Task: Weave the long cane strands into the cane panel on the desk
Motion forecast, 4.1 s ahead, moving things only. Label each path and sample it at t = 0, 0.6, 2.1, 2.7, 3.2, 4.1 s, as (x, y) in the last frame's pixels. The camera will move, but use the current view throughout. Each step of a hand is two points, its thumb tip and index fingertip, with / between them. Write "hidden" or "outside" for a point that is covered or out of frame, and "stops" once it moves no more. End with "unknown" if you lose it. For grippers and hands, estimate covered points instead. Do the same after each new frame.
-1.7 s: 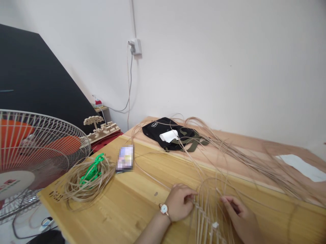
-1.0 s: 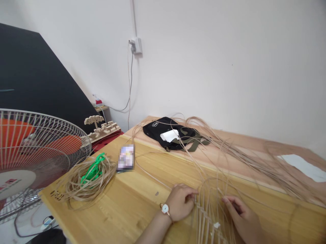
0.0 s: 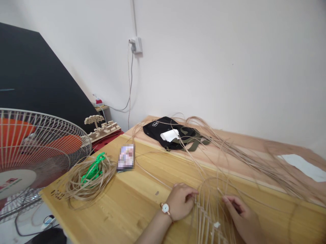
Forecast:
partly woven cane panel: (211, 220) (211, 219) (211, 220) (214, 236) stops
long cane strand: (221, 193) (221, 194) (221, 194) (221, 194) (222, 194) (230, 230)
left hand: (191, 199)/(200, 195) (191, 199)/(201, 196) (191, 199)/(200, 196) (167, 177)/(162, 169) (148, 165)/(140, 156) (231, 228)/(232, 235)
right hand: (224, 198)/(222, 200) (224, 198)/(222, 200) (224, 198)/(222, 200) (224, 198)/(222, 201) (224, 198)/(222, 201) (229, 225)/(226, 239)

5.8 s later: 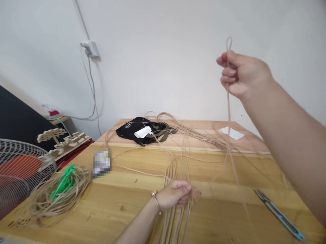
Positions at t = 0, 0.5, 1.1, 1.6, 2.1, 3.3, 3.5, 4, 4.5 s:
long cane strand: (228, 95) (178, 159) (157, 163) (150, 166) (151, 167) (168, 166) (168, 166) (167, 166) (172, 173)
left hand: (191, 186)/(195, 199) (130, 160)/(127, 164) (112, 154)/(110, 158) (100, 154)/(97, 159) (98, 157)/(97, 161) (168, 164)/(167, 165) (169, 165)/(168, 165) (166, 164)/(166, 165) (132, 169)/(132, 171)
right hand: (227, 54)/(217, 60) (217, 139)/(214, 142) (187, 162)/(186, 167) (179, 167)/(178, 173) (179, 168)/(180, 173) (169, 167)/(167, 168) (170, 166)/(167, 168) (169, 166)/(167, 168) (188, 158)/(188, 159)

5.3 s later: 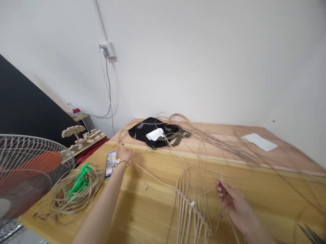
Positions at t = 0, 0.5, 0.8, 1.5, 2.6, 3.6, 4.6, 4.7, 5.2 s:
long cane strand: (186, 192) (184, 193) (176, 189) (144, 98) (147, 137) (166, 150) (153, 174) (154, 175) (151, 173)
left hand: (130, 150)/(125, 145) (116, 143)/(114, 142) (111, 147)/(112, 147) (107, 146)/(113, 144) (111, 151)/(109, 147) (101, 145)/(102, 142) (95, 149)/(93, 146) (95, 149)/(93, 146) (95, 145)/(94, 142)
right hand: (220, 181)/(218, 180) (221, 182)/(220, 182) (208, 162)/(207, 166) (138, 66)/(135, 66) (128, 115)/(129, 119) (158, 144)/(160, 150) (182, 180)/(180, 186) (181, 182)/(179, 189) (179, 187)/(178, 189)

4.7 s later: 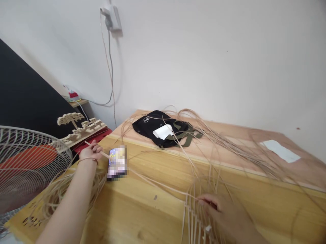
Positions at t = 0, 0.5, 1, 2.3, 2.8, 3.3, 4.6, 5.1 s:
partly woven cane panel: (201, 222) (201, 222) (201, 226) (205, 231) outside outside outside outside
long cane strand: (166, 186) (162, 182) (162, 189) (164, 186) (175, 200) (200, 213) (217, 216) (217, 213)
left hand: (96, 145)/(92, 143) (96, 142)/(93, 139) (95, 141)/(93, 140) (99, 137)/(102, 135) (159, 168)/(159, 164) (209, 221)/(200, 221) (223, 223)/(215, 221) (222, 220)/(216, 219)
right hand: (201, 199)/(196, 206) (195, 202)/(193, 203) (185, 197)/(186, 201) (188, 205)/(192, 208) (194, 214)/(197, 215) (202, 218)/(203, 218) (221, 218)/(221, 221) (225, 220)/(220, 218)

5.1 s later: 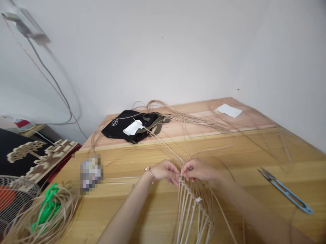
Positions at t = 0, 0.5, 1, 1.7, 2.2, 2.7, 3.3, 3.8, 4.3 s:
partly woven cane panel: (195, 203) (194, 202) (193, 200) (190, 192) (186, 172) (185, 176) stops
long cane strand: (180, 175) (180, 174) (178, 176) (174, 171) (167, 164) stops
left hand: (182, 177)/(182, 179) (183, 176)/(182, 180) (180, 177)/(180, 180) (177, 173)/(176, 175) (170, 164)/(168, 168) stops
right hand: (185, 177)/(182, 177) (184, 176)/(182, 177) (201, 184)/(198, 172) (196, 204)/(194, 178) (190, 177)/(187, 155) (177, 194)/(172, 185) (168, 200)/(165, 190) (171, 199)/(169, 196) (176, 191)/(175, 194)

